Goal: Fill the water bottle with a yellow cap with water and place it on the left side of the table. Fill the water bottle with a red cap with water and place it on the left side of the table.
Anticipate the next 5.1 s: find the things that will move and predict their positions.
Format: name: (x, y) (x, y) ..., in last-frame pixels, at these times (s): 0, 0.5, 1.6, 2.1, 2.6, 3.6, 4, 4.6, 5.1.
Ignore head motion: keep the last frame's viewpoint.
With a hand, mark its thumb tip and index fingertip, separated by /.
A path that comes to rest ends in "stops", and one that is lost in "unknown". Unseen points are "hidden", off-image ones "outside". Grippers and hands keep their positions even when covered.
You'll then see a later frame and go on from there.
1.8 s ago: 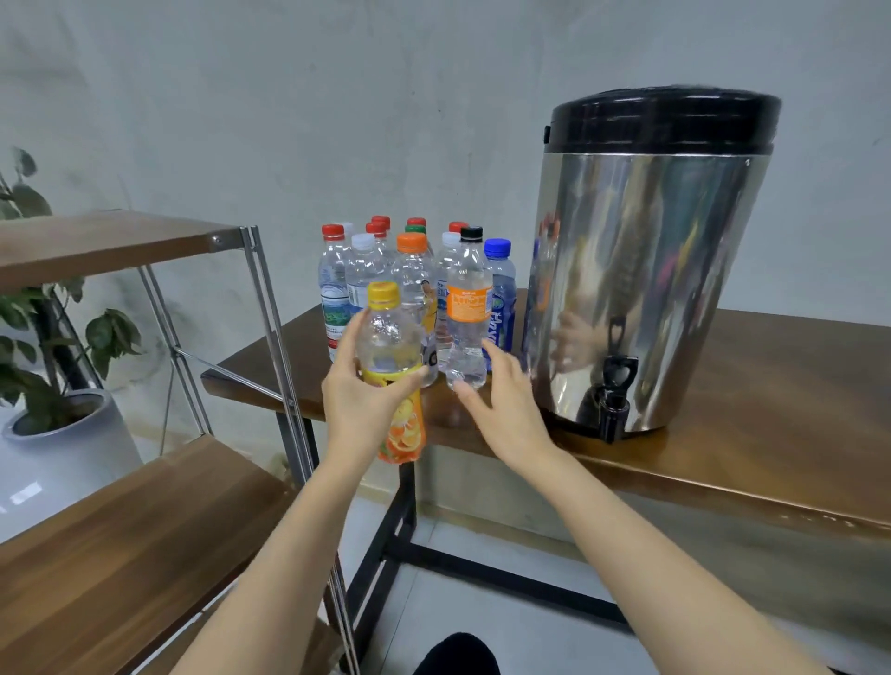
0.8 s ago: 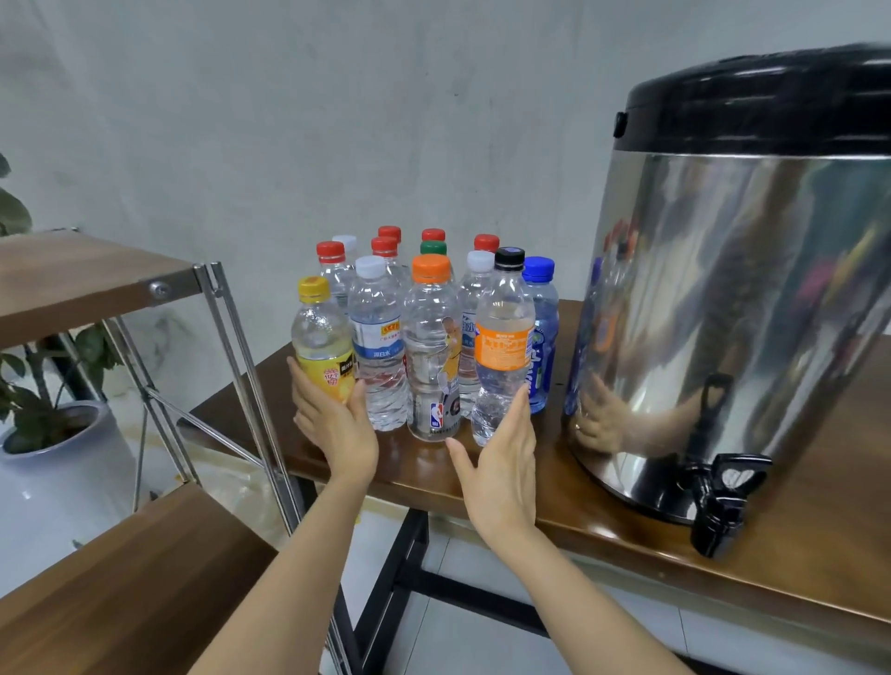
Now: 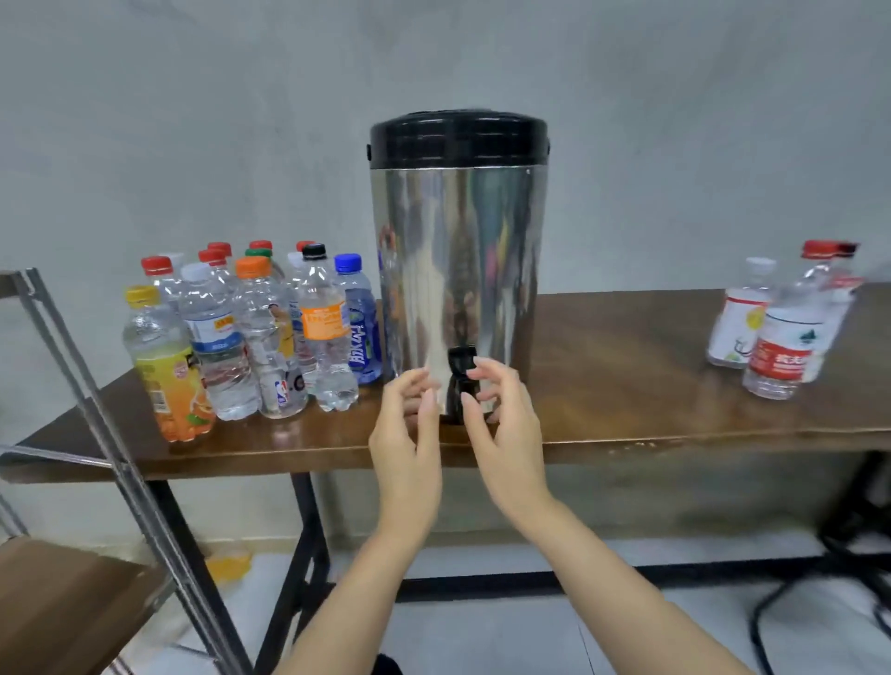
clear water bottle with red and white label: (792, 324) (792, 324) (742, 337) (579, 370) (498, 474) (501, 511) (470, 534) (477, 498) (477, 499)
red bottle cap: (819, 249) (819, 249) (767, 259) (578, 280) (509, 391) (517, 425) (547, 409) stops
left hand: (428, 392)/(431, 371) (653, 387)/(657, 375) (631, 382)/(630, 379) (613, 386)/(567, 331) (532, 482)/(491, 421) (536, 506)/(498, 453) (497, 515)/(459, 478) (504, 486)/(461, 432) (504, 483)/(462, 430)
right hand: (467, 396)/(472, 361) (718, 382)/(740, 356) (698, 370)/(758, 354) (550, 443)/(582, 384) (497, 372)/(522, 393) (503, 428)/(497, 422) (541, 413)/(537, 394) (540, 414)/(537, 395) (453, 359)/(454, 349)

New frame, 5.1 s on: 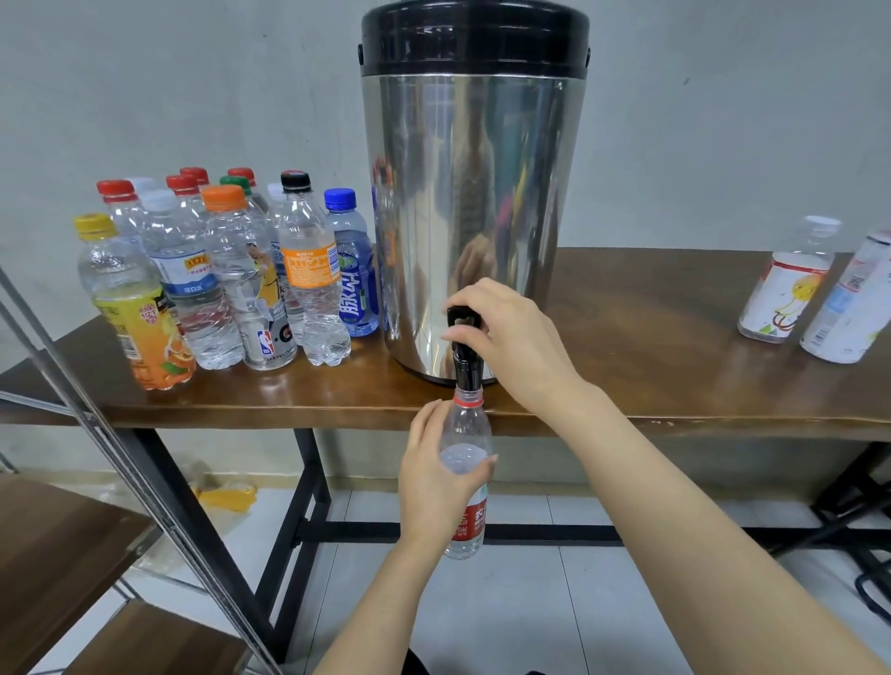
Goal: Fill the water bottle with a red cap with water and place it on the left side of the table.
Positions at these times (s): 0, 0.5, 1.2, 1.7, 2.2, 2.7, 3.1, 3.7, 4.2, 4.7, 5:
black dispenser tap lever: (464, 319) (468, 358) (490, 362) stops
right hand: (445, 321)/(446, 309) (469, 363)/(459, 368) (478, 366)/(482, 359) (493, 363)/(486, 359) stops

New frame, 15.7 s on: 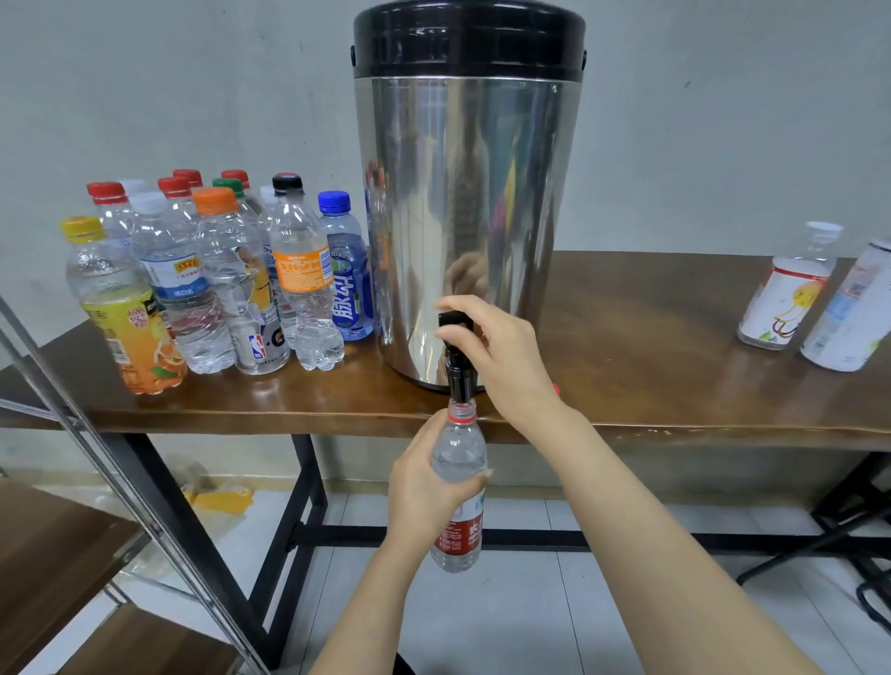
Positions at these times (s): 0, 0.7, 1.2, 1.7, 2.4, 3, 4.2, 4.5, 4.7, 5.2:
clear water bottle with red and white label: (459, 487) (472, 509) (488, 516) (491, 516) (489, 517) (323, 386) (187, 311) stops
red bottle cap: (557, 390) (540, 397) (526, 411) (510, 427) (509, 431) (298, 273) (136, 210) stops
left hand: (491, 472)/(461, 408) (509, 504)/(480, 434) (526, 506)/(500, 437) (530, 508)/(505, 434) (527, 513)/(502, 438) (364, 359)/(289, 297) (245, 333)/(112, 328) (243, 331)/(116, 323) (249, 346)/(135, 328) (433, 344)/(437, 313)
right hand: (442, 323)/(433, 306) (528, 398)/(533, 379) (520, 418)/(498, 393) (495, 435)/(481, 408) (494, 453)/(487, 418) (410, 401)/(397, 378) (270, 363)/(345, 306) (273, 360)/(345, 305) (290, 361)/(335, 303) (473, 359)/(475, 320)

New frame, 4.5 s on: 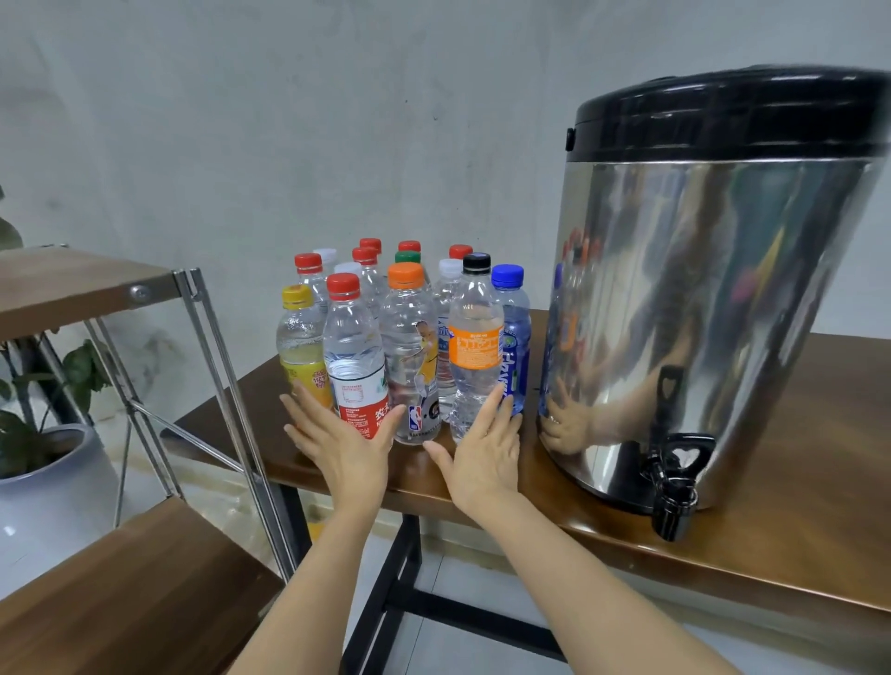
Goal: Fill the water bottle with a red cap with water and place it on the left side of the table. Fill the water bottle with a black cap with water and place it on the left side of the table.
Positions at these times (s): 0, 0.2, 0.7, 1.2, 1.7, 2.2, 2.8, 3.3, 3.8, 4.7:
small white-capped bottle with fruit label: outside outside outside outside outside outside (846, 430) (868, 429) (883, 441) (883, 441)
left hand: (406, 403)/(298, 382) (410, 420)/(315, 391) (705, 501)/(709, 457) outside outside outside (876, 467)/(786, 396) outside/(818, 427) outside/(840, 512) outside/(757, 612)
right hand: (427, 435)/(507, 385) (448, 440)/(500, 382) (741, 518)/(743, 464) outside outside outside outside outside (876, 651)/(845, 580) (791, 592)/(750, 529)

